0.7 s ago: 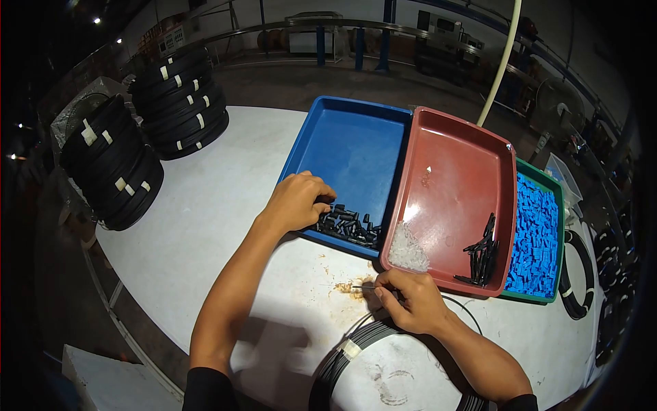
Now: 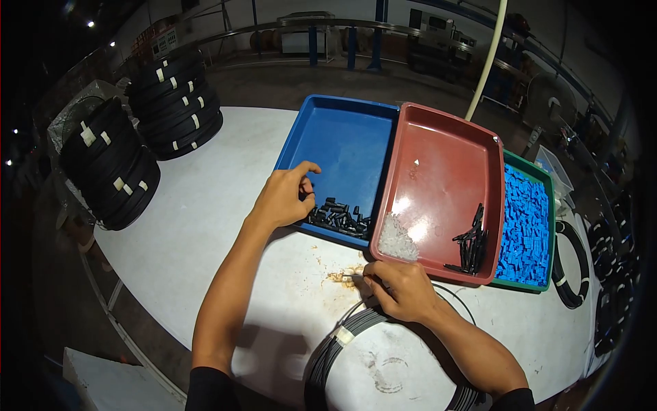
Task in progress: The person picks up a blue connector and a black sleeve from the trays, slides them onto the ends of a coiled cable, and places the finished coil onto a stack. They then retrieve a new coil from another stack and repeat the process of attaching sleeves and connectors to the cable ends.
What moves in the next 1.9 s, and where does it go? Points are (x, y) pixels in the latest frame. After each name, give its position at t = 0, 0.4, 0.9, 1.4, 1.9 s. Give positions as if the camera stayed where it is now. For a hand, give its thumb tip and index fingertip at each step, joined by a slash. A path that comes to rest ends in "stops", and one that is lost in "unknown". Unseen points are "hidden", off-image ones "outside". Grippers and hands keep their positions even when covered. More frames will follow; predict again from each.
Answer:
small black sleeve: (303, 194) (367, 237) (440, 280) (447, 300) (448, 304)
coiled black cable with tape bands: (395, 372) (397, 377) (420, 385) (435, 383) (435, 381)
left hand: (308, 198)/(316, 177) (368, 246)/(366, 209) (439, 287)/(435, 258) (443, 307)/(447, 287) (442, 310)/(447, 296)
right hand: (369, 281)/(370, 276) (413, 284)/(411, 280) (475, 289)/(473, 290) (476, 308)/(478, 308) (474, 309)/(477, 309)

